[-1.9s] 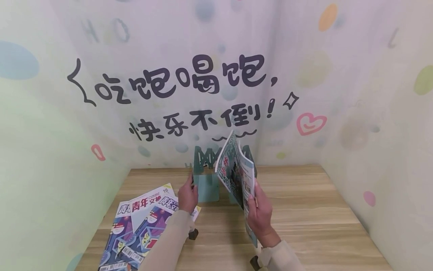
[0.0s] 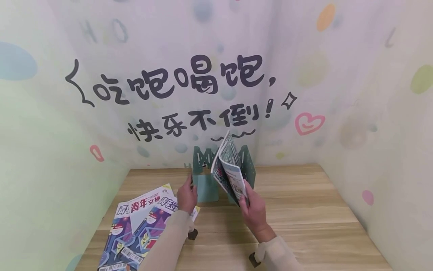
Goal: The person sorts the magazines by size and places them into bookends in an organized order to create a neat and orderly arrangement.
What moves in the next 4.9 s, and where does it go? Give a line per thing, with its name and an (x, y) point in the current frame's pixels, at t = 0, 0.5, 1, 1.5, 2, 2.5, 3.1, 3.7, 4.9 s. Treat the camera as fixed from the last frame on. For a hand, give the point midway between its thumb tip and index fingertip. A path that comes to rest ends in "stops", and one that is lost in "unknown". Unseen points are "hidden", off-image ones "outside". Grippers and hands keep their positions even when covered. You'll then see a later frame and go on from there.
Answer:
right hand: (242, 188) (242, 188) (242, 185) (241, 182) (241, 183) (241, 186) (239, 191) (238, 199) (238, 199)

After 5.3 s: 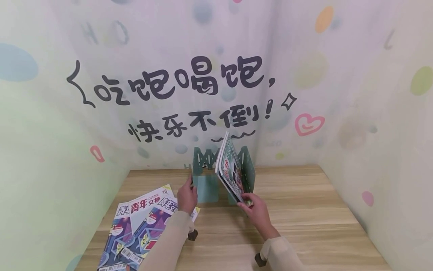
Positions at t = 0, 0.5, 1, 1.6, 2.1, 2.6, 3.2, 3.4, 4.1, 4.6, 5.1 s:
right hand: (238, 200) (240, 198) (243, 188) (248, 176) (248, 170) stops

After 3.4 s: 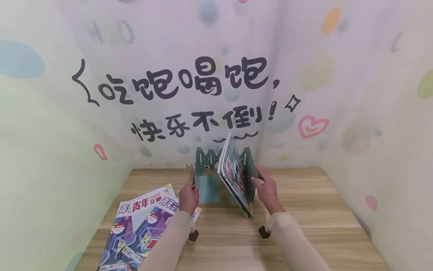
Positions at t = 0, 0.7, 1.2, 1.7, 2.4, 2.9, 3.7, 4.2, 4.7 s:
left hand: (196, 179) (197, 179) (199, 179) (198, 182) (194, 187) (185, 193) (174, 199) (169, 201) (169, 205)

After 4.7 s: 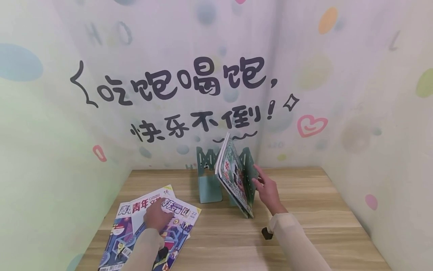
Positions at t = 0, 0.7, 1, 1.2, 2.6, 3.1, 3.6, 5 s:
purple-covered magazine: (165, 233) (165, 233) (163, 237) (165, 236) (158, 251) (163, 239) hidden (200, 218)
left hand: (169, 205) (168, 209) (167, 208) (166, 208) (164, 211) (172, 208) (178, 205) (185, 183)

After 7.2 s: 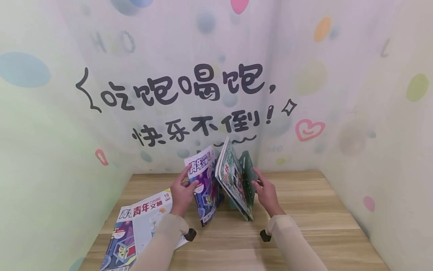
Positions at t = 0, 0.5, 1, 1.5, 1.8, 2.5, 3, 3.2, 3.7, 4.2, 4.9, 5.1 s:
purple-covered magazine: (205, 187) (207, 182) (208, 179) stops
left hand: (194, 172) (195, 171) (197, 169) (198, 170) (199, 170) (201, 171) (202, 174) (202, 174) (203, 175) (202, 177) (198, 182) (195, 184)

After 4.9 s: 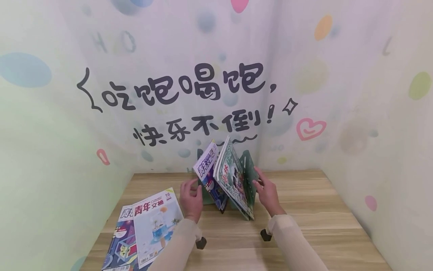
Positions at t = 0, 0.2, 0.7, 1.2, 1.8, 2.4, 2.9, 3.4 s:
left hand: (198, 182) (195, 183) (184, 186) (177, 190) (169, 195) (161, 197) (157, 199) (151, 204)

